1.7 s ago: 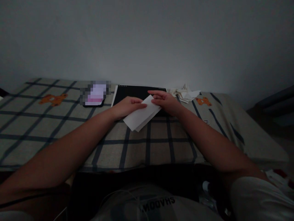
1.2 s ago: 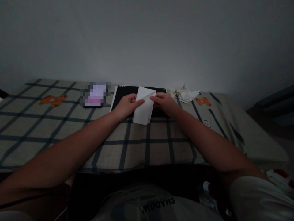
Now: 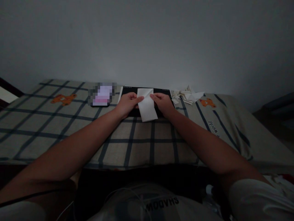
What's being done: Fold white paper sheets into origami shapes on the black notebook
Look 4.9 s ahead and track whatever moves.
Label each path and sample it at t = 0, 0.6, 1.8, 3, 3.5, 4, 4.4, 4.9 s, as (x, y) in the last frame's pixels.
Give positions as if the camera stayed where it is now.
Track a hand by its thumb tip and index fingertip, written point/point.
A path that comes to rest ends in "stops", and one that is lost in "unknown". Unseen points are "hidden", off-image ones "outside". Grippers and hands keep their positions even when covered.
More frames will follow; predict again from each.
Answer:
folded white paper sheet: (147, 105) (147, 104) (145, 102) (147, 100) (143, 95) (145, 93) (143, 93) (145, 90)
left hand: (145, 98)/(137, 101) (145, 98)/(139, 99) (139, 88)/(136, 92) (144, 96)/(142, 99) (139, 91)/(137, 95) (141, 95)/(140, 98) (139, 93)/(137, 97) (142, 95)/(142, 98)

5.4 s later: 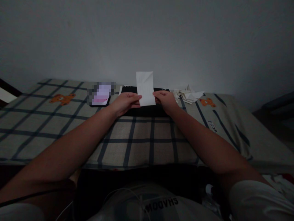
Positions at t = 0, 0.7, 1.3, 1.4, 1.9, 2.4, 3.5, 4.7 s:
folded white paper sheet: (146, 89) (144, 85) (146, 84) (146, 83) (142, 90) (145, 95) (146, 99) (147, 97)
left hand: (143, 96)/(142, 99) (142, 95)/(140, 98) (144, 101)/(143, 100) (144, 102)/(143, 100) (137, 93)/(136, 94) (140, 94)/(139, 97) (143, 98)/(143, 95) (142, 96)/(140, 95)
right hand: (152, 93)/(152, 96) (149, 95)/(150, 97) (149, 94)/(152, 97) (149, 94)/(152, 96) (147, 98)/(151, 100) (149, 95)/(153, 99) (152, 92)/(151, 91) (149, 95)/(150, 97)

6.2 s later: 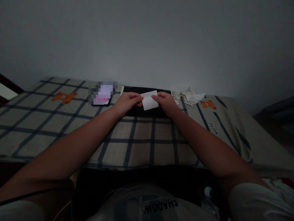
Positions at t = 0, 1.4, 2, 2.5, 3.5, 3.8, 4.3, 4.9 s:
folded white paper sheet: (150, 100) (149, 107) (148, 108) (146, 109) (143, 107) (142, 105) (144, 102) (143, 101)
left hand: (145, 98)/(143, 100) (146, 101)/(145, 102) (146, 101)/(145, 102) (147, 100)/(145, 104) (144, 97)/(142, 101) (142, 94)/(141, 97) stops
right hand: (151, 96)/(153, 99) (151, 95)/(151, 98) (148, 99)/(149, 102) (146, 101)/(148, 103) (148, 101)/(148, 102) (149, 98)/(150, 102) (150, 96)/(150, 99) (144, 110)/(143, 100)

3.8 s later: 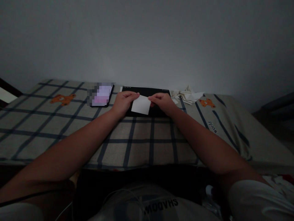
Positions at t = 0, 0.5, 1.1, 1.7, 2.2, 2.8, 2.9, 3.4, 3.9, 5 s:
folded white paper sheet: (141, 105) (143, 102) (142, 102) (146, 98) (144, 99) (141, 103) (142, 103) (143, 103) (144, 103) (143, 105)
left hand: (140, 94)/(139, 97) (139, 93)/(141, 96) (140, 93)/(141, 96) (140, 97)/(142, 94) (133, 96)/(134, 92) (136, 101)/(139, 99) (136, 102)/(140, 102) (141, 109)/(140, 102) (138, 108)/(141, 104) (137, 102)/(138, 102)
right hand: (147, 98)/(149, 102) (149, 96)/(149, 99) (143, 110)/(141, 100) (152, 94)/(150, 97) (155, 97)/(153, 89) (152, 104)/(148, 102) (152, 105)/(148, 103) (153, 107)/(148, 106) (151, 106)/(150, 107) (151, 106)/(151, 108)

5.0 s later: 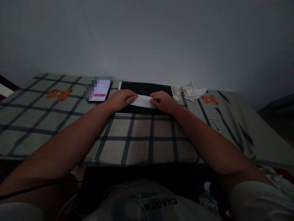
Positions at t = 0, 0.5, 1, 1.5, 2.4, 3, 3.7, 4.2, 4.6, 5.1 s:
folded white paper sheet: (143, 101) (142, 101) (142, 99) (140, 100) (137, 100) stops
left hand: (137, 97)/(138, 98) (137, 95)/(139, 91) (141, 99)/(143, 95) (140, 99)/(141, 97) (139, 100)/(140, 94) (139, 100)/(140, 95) (140, 101)/(141, 95) stops
right hand: (152, 102)/(151, 104) (151, 101)/(151, 103) (147, 103)/(150, 106) (145, 105)/(147, 108) (147, 106)/(145, 108) (148, 104)/(145, 106) (148, 104)/(141, 104) stops

